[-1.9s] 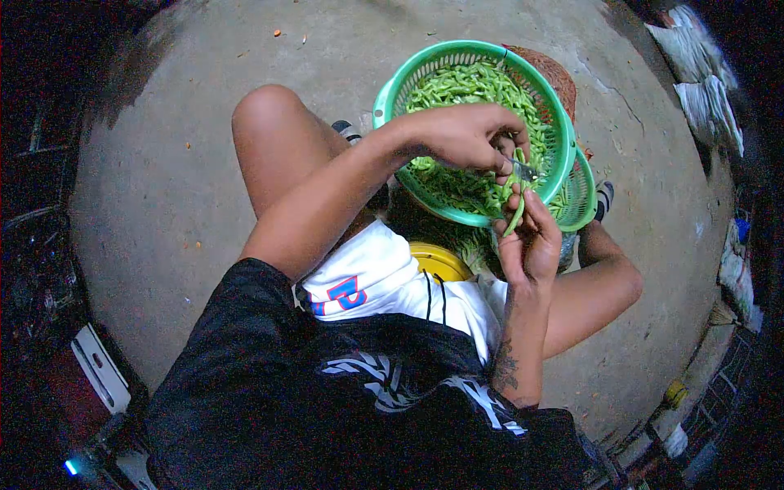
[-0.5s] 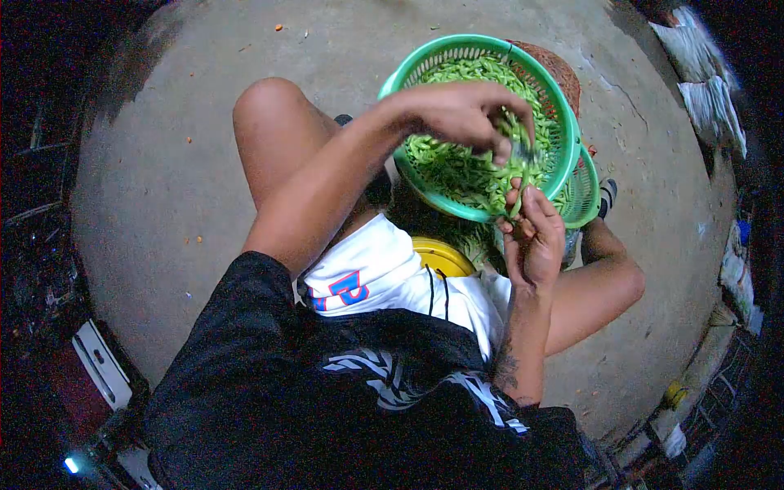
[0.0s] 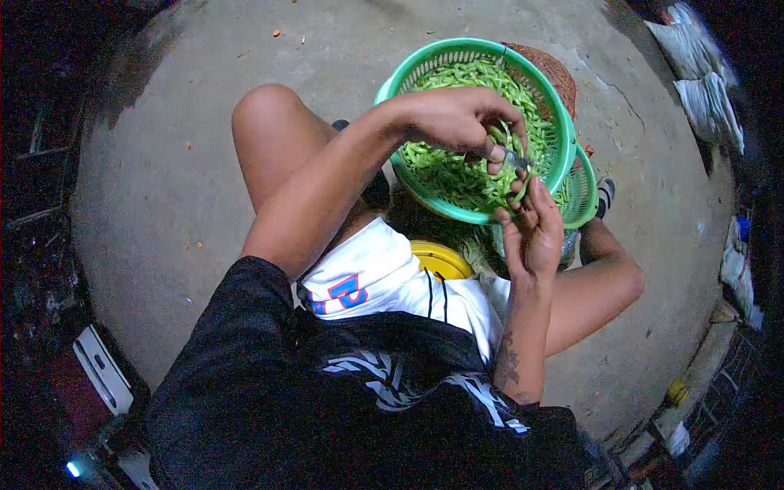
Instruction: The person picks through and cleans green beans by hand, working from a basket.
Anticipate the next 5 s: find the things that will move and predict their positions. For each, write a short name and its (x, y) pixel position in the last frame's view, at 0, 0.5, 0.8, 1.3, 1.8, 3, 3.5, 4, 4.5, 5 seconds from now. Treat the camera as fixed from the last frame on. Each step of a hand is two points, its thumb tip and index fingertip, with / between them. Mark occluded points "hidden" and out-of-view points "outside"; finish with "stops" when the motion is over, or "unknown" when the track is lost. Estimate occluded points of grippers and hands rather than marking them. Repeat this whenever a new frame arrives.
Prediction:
small knife with yellow handle: (510, 158) (506, 147) (504, 137) (513, 152) (512, 162) (518, 167) (522, 182) (534, 186) (387, 81) (391, 68)
white cigarette: hidden hidden hidden hidden hidden hidden hidden (492, 84) (506, 106) (520, 129)
left hand: (498, 162)/(522, 151) (500, 153)/(520, 141) (498, 137)/(514, 126) (503, 157)/(517, 150) (501, 168)/(521, 155) (508, 170)/(523, 159) (514, 181)/(529, 168) (524, 179)/(538, 175) (493, 105)/(508, 81) (469, 94)/(472, 74)
right hand: (540, 183)/(524, 173) (531, 176)/(515, 170) (532, 173)/(524, 161) (531, 184)/(520, 174) (526, 192)/(515, 184) (528, 189)/(518, 185) (529, 192)/(521, 187) (535, 196)/(532, 186) (555, 147)/(556, 140) (530, 131)/(531, 129)

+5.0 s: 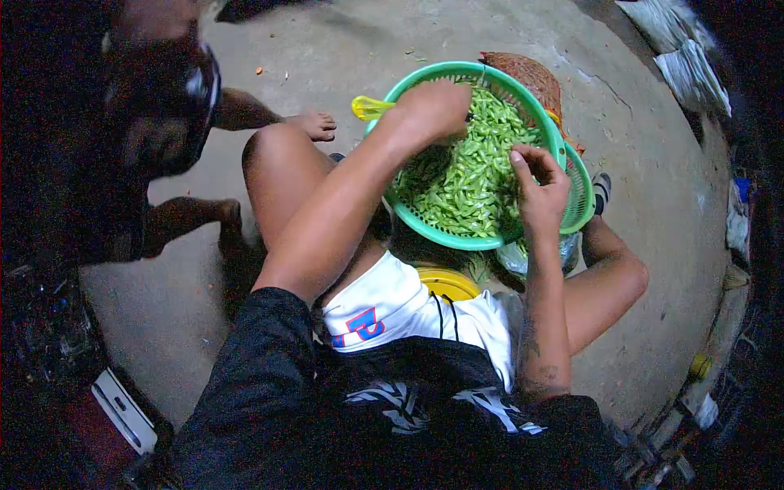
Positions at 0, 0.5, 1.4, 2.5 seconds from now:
small knife with yellow handle: (377, 110) (514, 166) (400, 138) (482, 129)
white cigarette: (503, 158) (517, 178) (599, 275) (624, 329)
left hand: (454, 125)/(455, 104) (505, 176)/(509, 156) (467, 153)/(500, 120) (513, 161)/(495, 115)
right hand: (514, 155)/(515, 151) (506, 183)/(513, 174) (601, 272)/(616, 253) (628, 326)/(632, 324)

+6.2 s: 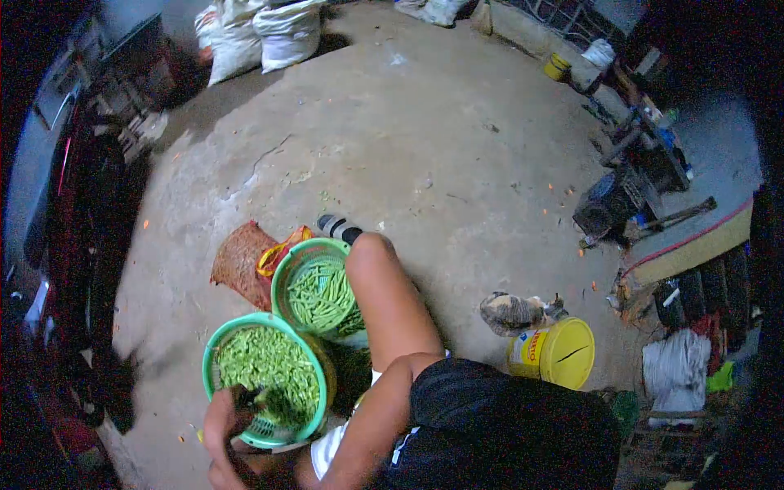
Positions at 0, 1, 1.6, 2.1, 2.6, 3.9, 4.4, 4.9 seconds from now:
small knife with yellow handle: hidden (206, 422) (214, 414) (214, 428) (215, 436) (254, 417) (242, 406) (258, 403)
bunch of whole green beans: (321, 294) hidden hidden hidden (307, 279) (286, 399) (309, 392) (325, 387)

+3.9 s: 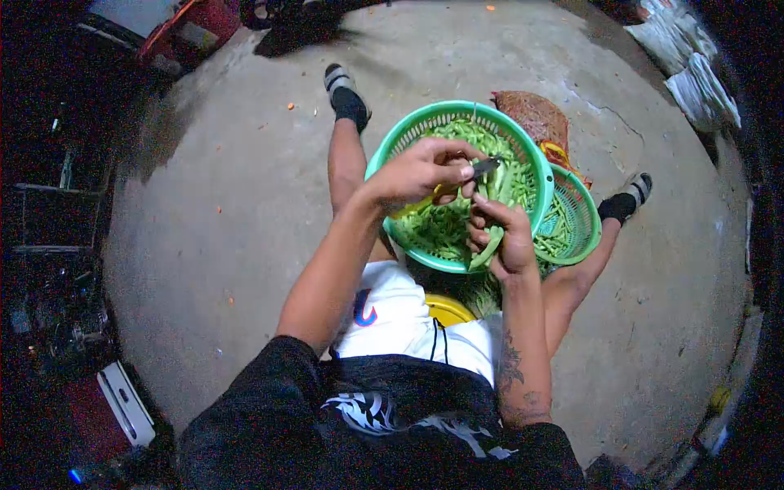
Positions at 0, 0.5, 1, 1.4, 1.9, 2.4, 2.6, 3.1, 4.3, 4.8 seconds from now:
small knife with yellow handle: (458, 179) (461, 158) (473, 181) (477, 202) (471, 195) (482, 215) (463, 182) (481, 219) (476, 196) (489, 228)
bunch of whole green beans: (495, 220) (504, 246) (514, 267) (516, 273) (524, 271) (522, 267) (525, 270) (519, 266) (509, 264) (503, 266)
left hand: (473, 164)/(483, 159) (461, 162)/(466, 152) (469, 185)/(477, 178) (472, 204)/(480, 188) (464, 199)/(475, 183) (472, 206)/(481, 196) (463, 190)/(471, 180) (470, 215)/(486, 197) (468, 209)/(484, 197) (476, 229)/(489, 214)
right hand: (491, 193)/(480, 196) (497, 218)/(493, 210) (508, 238)/(511, 232) (511, 250)/(513, 243) (519, 252)/(523, 243) (519, 250)/(523, 241) (520, 251)/(525, 241) (515, 247)/(518, 239) (506, 241)/(510, 236) (502, 242)/(496, 233)

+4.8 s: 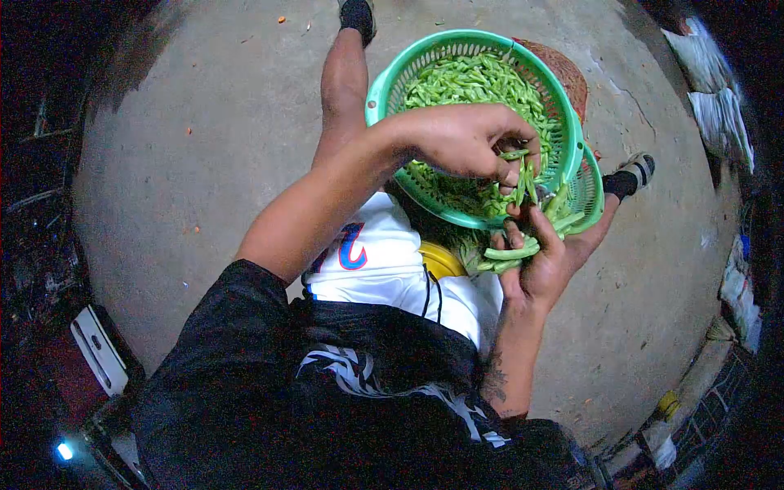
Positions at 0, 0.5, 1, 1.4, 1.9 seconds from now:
small knife with yellow handle: (529, 189) (522, 153) (521, 148) (517, 151) (515, 167)
left hand: (515, 186)/(531, 171) (508, 160)/(525, 147) (506, 149)/(524, 136) (507, 155)/(521, 147) (507, 168)/(518, 152)
right hand: (536, 207)/(527, 194) (540, 200)/(532, 196) (536, 188)/(521, 179) (542, 199)/(532, 195) (541, 207)/(524, 210)

